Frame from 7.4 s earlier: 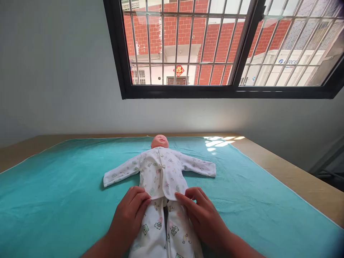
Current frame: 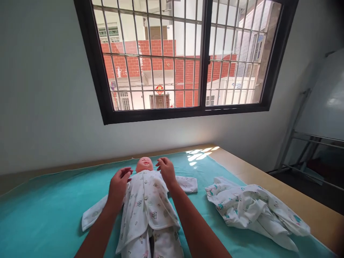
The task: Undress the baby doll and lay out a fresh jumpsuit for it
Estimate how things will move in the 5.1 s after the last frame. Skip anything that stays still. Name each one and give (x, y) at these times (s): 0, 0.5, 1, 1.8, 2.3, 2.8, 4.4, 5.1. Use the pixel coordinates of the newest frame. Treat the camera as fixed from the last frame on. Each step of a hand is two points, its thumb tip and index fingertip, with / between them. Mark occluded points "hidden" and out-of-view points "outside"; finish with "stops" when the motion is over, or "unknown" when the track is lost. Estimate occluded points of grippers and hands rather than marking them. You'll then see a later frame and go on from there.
white printed baby shirt: (145, 203) (145, 199) (144, 201) (145, 202) (146, 200) (144, 204) (145, 204) (143, 212)
left hand: (132, 173)/(131, 171) (138, 175)/(140, 172) (137, 176)/(141, 174) (142, 175)/(146, 173) (141, 177)/(142, 179) (146, 179)/(147, 182) (142, 182)/(144, 186) (141, 186)/(147, 187)
right hand: (161, 160)/(156, 164) (140, 175)/(146, 176) (143, 176)/(145, 178) (146, 170)/(146, 175) (159, 174)/(160, 178) unknown

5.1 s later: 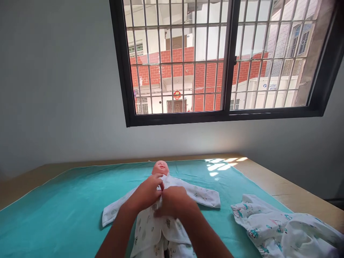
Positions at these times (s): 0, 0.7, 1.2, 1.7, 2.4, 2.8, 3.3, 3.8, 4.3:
white printed baby shirt: (160, 219) (162, 194) (164, 194) (166, 195) (182, 205) (192, 209) (193, 207) (181, 212) (118, 213)
left hand: (158, 190)/(165, 192) (166, 209)/(169, 204) (164, 211)/(171, 206) (162, 212)/(167, 214) (146, 200)/(148, 195) (127, 206)/(126, 204) (115, 209)/(120, 203) (140, 196)/(140, 188) (138, 190)/(141, 190)
right hand: (157, 215)/(160, 206) (170, 207)/(170, 213) (169, 209)/(167, 214) (172, 205)/(174, 210) (192, 200)/(196, 207) (213, 198)/(216, 204) (216, 198)/(219, 201) (177, 192)/(175, 183) (144, 189)/(143, 189)

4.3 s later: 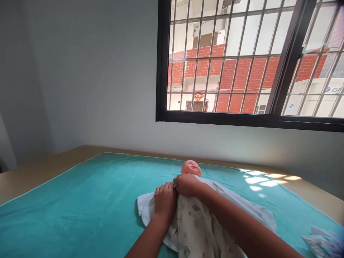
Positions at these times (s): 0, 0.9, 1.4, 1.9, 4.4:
white printed baby shirt: (153, 208) (149, 209) (166, 214) (170, 217) (240, 224)
baby doll: (192, 190) hidden hidden (196, 200) (192, 195)
left hand: (172, 188)/(174, 189) (170, 186)/(170, 188) (161, 184)/(163, 185) (162, 181)/(160, 182) (224, 197)/(219, 193)

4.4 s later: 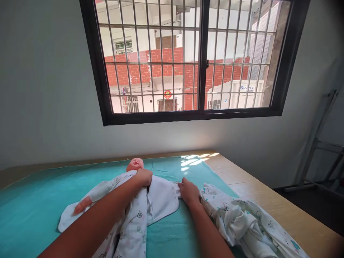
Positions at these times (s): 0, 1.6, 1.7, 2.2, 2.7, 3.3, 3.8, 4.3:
white printed baby shirt: (160, 197) (156, 205) (157, 204) (149, 208) stops
white printed baby pants: (129, 229) (129, 229) (129, 229) (129, 229) (129, 229) (109, 217) (112, 224) (106, 227)
baby doll: (129, 186) hidden (121, 187) stops
right hand: (180, 183)/(182, 186) (185, 182)/(187, 186) (185, 181)/(187, 186) (157, 181)/(160, 180) (130, 194)/(138, 187) (116, 194)/(123, 182) (124, 199)/(134, 196) (122, 199)/(125, 199)

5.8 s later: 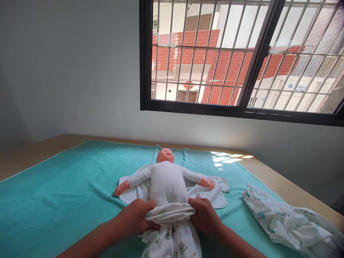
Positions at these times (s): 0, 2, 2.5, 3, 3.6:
white printed baby pants: (171, 231) (173, 252) outside hidden hidden

